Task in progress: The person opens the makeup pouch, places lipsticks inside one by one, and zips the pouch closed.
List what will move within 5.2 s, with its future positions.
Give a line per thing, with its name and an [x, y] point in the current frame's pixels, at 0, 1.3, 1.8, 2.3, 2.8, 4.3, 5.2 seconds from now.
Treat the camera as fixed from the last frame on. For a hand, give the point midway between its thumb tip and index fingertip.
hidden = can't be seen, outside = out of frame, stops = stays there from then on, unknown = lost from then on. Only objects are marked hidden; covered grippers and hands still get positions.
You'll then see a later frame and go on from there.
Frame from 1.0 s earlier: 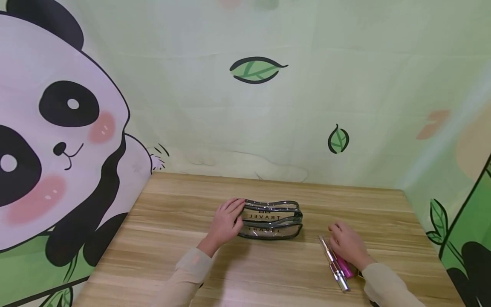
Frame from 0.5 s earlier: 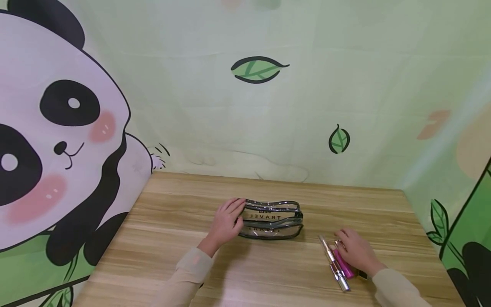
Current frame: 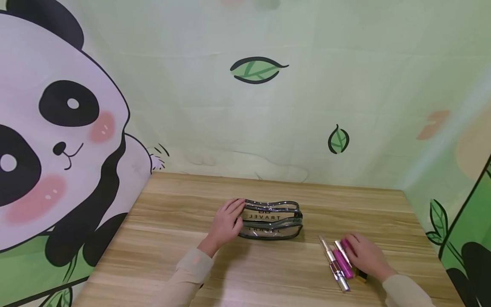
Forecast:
bright pink lipstick tube: [345, 244] [348, 244] [346, 241] [345, 238] [345, 239] [337, 221] [313, 210]
right hand: [333, 237] [337, 237] [337, 235] [336, 234] [337, 234] [329, 217] [307, 207]

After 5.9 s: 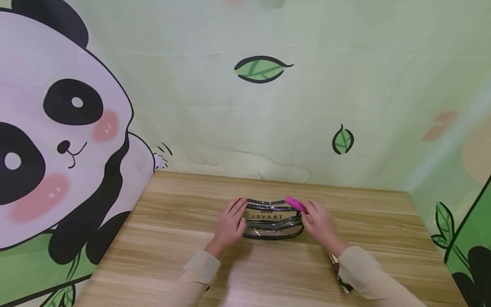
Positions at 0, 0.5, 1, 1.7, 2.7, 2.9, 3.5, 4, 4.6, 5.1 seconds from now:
bright pink lipstick tube: [297, 206] [281, 207] [271, 208] [265, 211] [261, 215] [262, 214] [264, 216] hidden hidden hidden
right hand: [293, 203] [280, 204] [269, 204] [264, 206] [260, 210] [261, 210] [262, 210] [262, 211] [264, 210] [272, 207]

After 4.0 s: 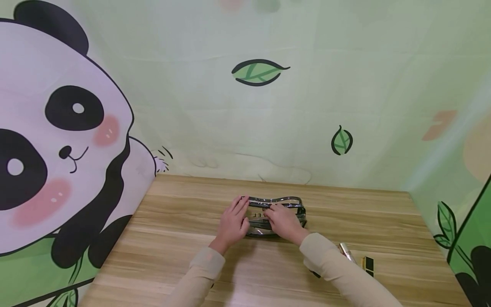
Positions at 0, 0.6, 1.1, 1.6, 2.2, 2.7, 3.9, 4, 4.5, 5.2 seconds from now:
slim silver-capped lipstick tube: hidden hidden hidden hidden [332, 255] [332, 255] [332, 255] [332, 255] [328, 240] [322, 237]
right hand: [263, 212] [264, 212] [272, 208] [281, 203] [294, 199] [306, 203] [315, 228] [315, 229] [316, 233] [311, 226]

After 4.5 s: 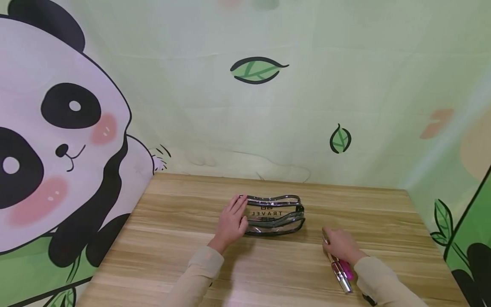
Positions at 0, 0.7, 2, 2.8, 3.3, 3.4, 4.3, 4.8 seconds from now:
slim silver-capped lipstick tube: [326, 238] [320, 235] [320, 237] [319, 237] [321, 229] [322, 227] [319, 211] [314, 206]
right hand: [315, 231] [309, 224] [311, 228] [312, 231] [315, 223] [315, 221] [313, 207] [307, 203]

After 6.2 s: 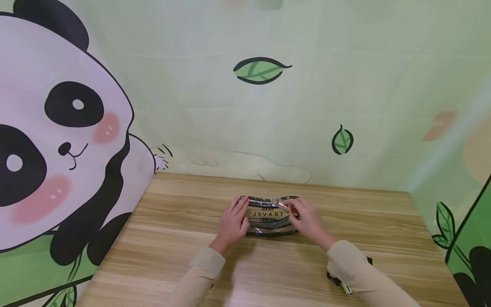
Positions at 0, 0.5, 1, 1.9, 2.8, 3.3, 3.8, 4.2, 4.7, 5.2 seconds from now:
slim silver-capped lipstick tube: [286, 208] [279, 208] [270, 210] [267, 212] [269, 215] [270, 217] hidden hidden hidden hidden
right hand: [281, 204] [275, 205] [269, 206] [268, 208] [269, 210] [269, 210] [270, 210] [271, 210] [271, 211] [275, 209]

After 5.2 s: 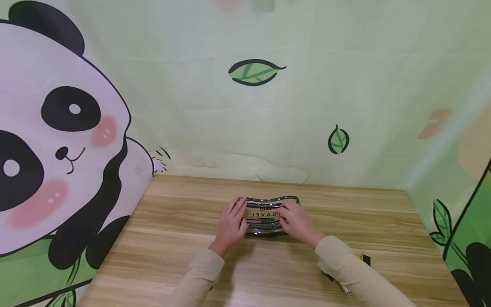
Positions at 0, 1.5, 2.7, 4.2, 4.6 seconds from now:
right hand: [272, 210] [309, 214] [332, 231] [329, 245] [331, 237]

